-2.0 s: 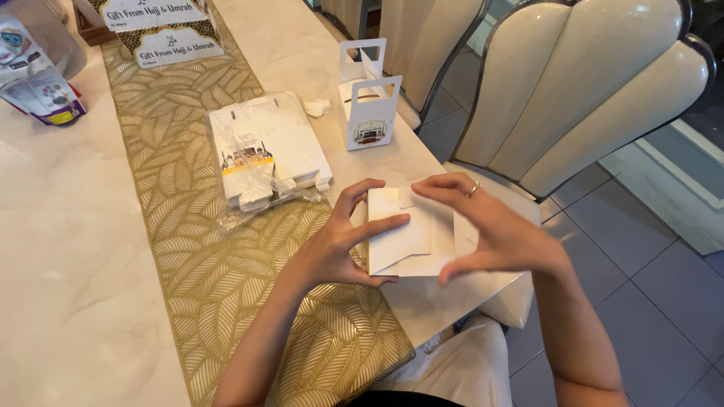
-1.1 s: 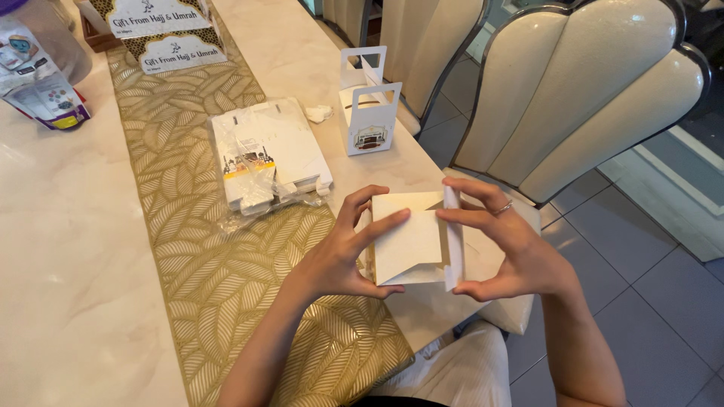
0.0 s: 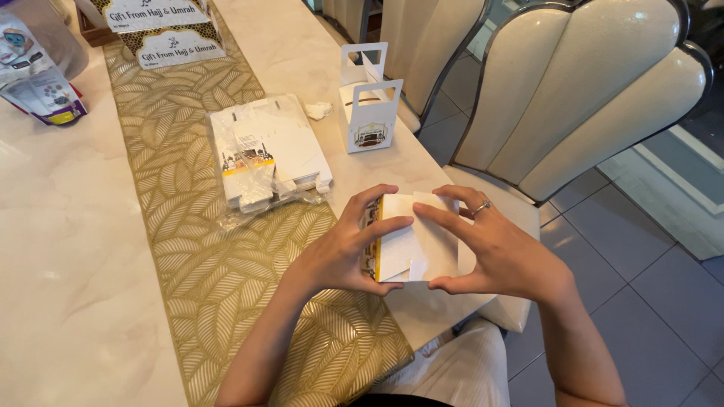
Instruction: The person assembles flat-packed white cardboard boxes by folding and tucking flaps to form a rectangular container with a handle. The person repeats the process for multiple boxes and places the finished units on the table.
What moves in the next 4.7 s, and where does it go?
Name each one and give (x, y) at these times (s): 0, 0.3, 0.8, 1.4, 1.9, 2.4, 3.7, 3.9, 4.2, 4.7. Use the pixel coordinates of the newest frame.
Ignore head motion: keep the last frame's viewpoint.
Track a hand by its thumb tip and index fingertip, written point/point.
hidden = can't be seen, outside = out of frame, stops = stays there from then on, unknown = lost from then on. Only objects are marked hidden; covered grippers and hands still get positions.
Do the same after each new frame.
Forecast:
white cardboard gift box with handles: (415, 237) (417, 239) (400, 201) (380, 191) (377, 184) (369, 178) (380, 182) stops
left hand: (394, 292)/(410, 221) (395, 292)/(412, 223) (420, 250)/(374, 190) (417, 240)/(405, 206) (407, 237)/(411, 205) (407, 228)/(427, 208) (413, 236)/(433, 211) stops
right hand: (433, 288)/(418, 207) (435, 289)/(423, 209) (526, 236)/(541, 212) (447, 204)/(453, 191) (442, 201)/(449, 198) (449, 200)/(456, 200) (471, 207)/(462, 200) (462, 204)/(467, 195) (464, 201)/(470, 195) (477, 198)/(470, 196)

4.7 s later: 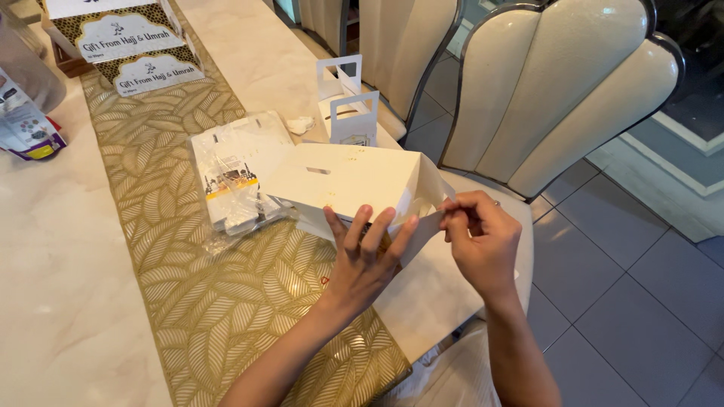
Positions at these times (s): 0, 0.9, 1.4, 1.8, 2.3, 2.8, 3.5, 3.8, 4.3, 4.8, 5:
white cardboard gift box with handles: (362, 194) (380, 232) (393, 253) (401, 262) (393, 262) (374, 232) (370, 243) (372, 235) (372, 238) (380, 231) (383, 231)
left hand: (398, 245)/(415, 222) (375, 296)/(410, 214) (374, 318)/(415, 228) (409, 257)/(410, 248) (409, 238)/(401, 236) (372, 212)/(366, 211) (374, 222)/(367, 203) (350, 281)/(369, 228) (358, 285)/(373, 238) (370, 281)/(380, 229) (376, 282)/(382, 226)
right hand: (454, 206)/(447, 204) (448, 238)/(442, 233) (456, 260)/(449, 253) (436, 251)/(428, 245) (427, 236)/(423, 228) (489, 211)/(492, 210) (416, 238)/(421, 232) (428, 233)/(426, 230) (414, 220)/(413, 210) (395, 212)/(401, 186) (397, 212)/(416, 193)

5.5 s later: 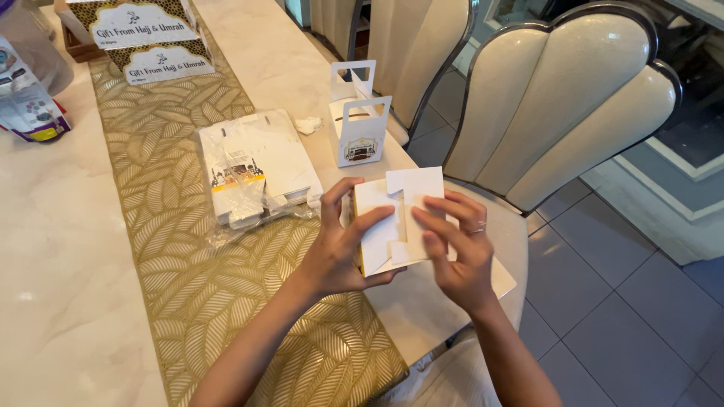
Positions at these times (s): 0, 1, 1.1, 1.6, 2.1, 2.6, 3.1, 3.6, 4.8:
white cardboard gift box with handles: (398, 222) (403, 183) (400, 182) (455, 255) (452, 255) (442, 264) (428, 261) (448, 247) (402, 216)
left hand: (394, 274)/(390, 209) (384, 212)/(361, 167) (376, 213)/(352, 169) (410, 284)/(421, 226) (420, 272)/(413, 208) (418, 289)/(410, 225) (407, 272)/(411, 227) (412, 245)/(408, 213) (397, 272)/(373, 217)
right hand: (425, 231)/(417, 213) (453, 256)/(440, 250) (464, 254)/(456, 241) (485, 238)/(473, 220) (473, 246)/(458, 220) (437, 249)/(425, 219) (441, 276)/(434, 247) (430, 247)/(422, 223) (507, 247)/(494, 251)

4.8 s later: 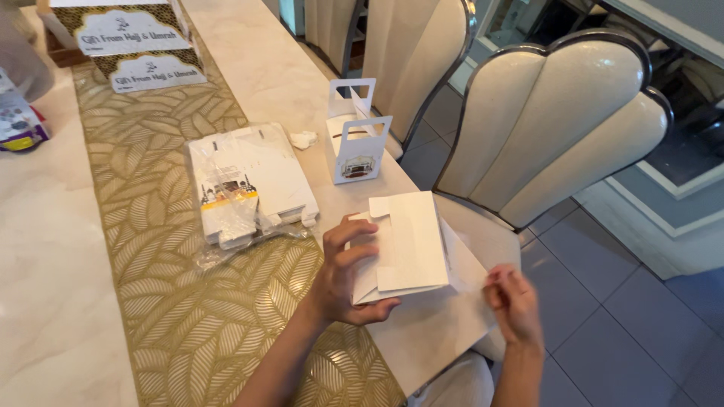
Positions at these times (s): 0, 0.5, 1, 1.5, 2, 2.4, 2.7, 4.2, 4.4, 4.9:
white cardboard gift box with handles: (403, 246) (410, 276) (413, 276) (408, 279) (407, 280) (393, 243) (391, 247) (398, 264) (398, 258) (397, 246)
left hand: (398, 304)/(374, 248) (408, 327)/(390, 297) (405, 329)/(390, 250) (396, 329)/(399, 268) (396, 336)/(400, 267) (373, 278)/(394, 263) (368, 272)/(394, 257) (375, 266)/(389, 246) (370, 276)/(393, 252) (386, 264)/(389, 231)
right hand: (505, 270)/(492, 274) (441, 249)/(433, 225) (434, 252)/(430, 227) (442, 271)/(440, 238) (455, 263)/(451, 255) (439, 283)/(438, 278) (418, 292)/(422, 279) (427, 309)/(430, 307) (431, 299)/(428, 290) (422, 270)/(441, 250)

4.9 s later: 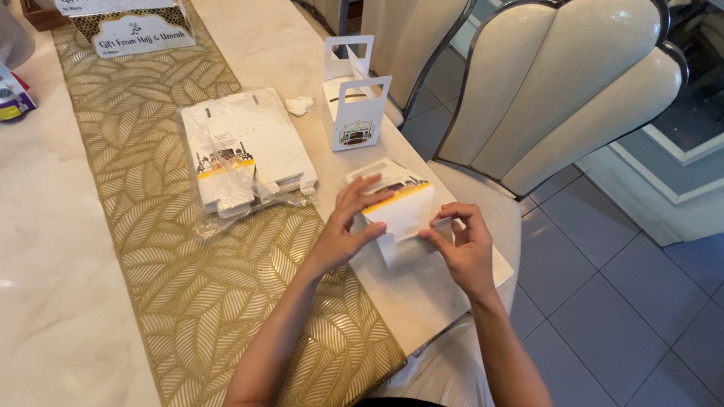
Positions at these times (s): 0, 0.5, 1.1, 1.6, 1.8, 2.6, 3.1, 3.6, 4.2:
white cardboard gift box with handles: (398, 211) (394, 206) (389, 199) (391, 191) (391, 193) (390, 189) (390, 190) (393, 192) (396, 199)
left hand: (388, 229)/(391, 196) (387, 224)/(394, 197) (383, 239)/(401, 219) (389, 245)/(404, 218) (383, 242)/(403, 219) (386, 238)/(402, 216) (387, 240)/(404, 217) (372, 246)/(401, 215) (372, 257)/(362, 247)
right hand: (423, 236)/(443, 215) (414, 225)/(436, 191) (409, 256)/(437, 209) (395, 239)/(420, 201) (399, 235)/(417, 205) (421, 233)/(425, 233) (422, 233)/(425, 233) (424, 233)/(432, 225) (420, 235)/(436, 213)

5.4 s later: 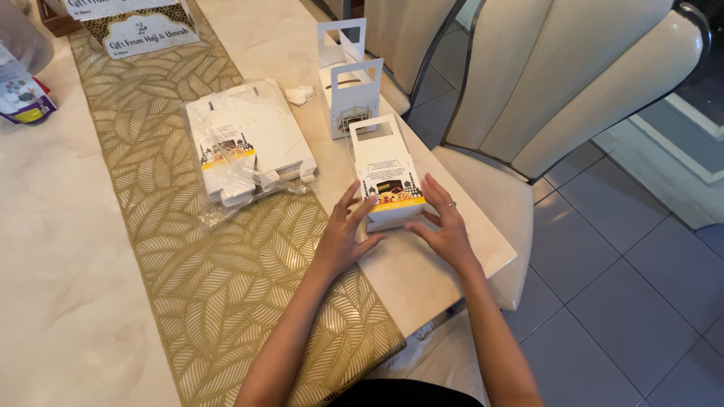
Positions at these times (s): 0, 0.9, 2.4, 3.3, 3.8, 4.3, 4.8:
white cardboard gift box with handles: (387, 179) (404, 201) (394, 192) (398, 203) (401, 204) (403, 197) (421, 206)
left hand: (382, 240)/(372, 198) (380, 255)/(352, 176) (388, 235)/(403, 206) (377, 253)/(379, 224) (374, 235)/(386, 222) (370, 223)/(371, 217) (382, 222)/(380, 213)
right hand: (409, 223)/(422, 182) (450, 199)/(444, 191) (412, 216)/(406, 210) (434, 162)/(432, 155) (415, 185)/(419, 179) (415, 196)/(420, 183) (399, 231)/(397, 225)

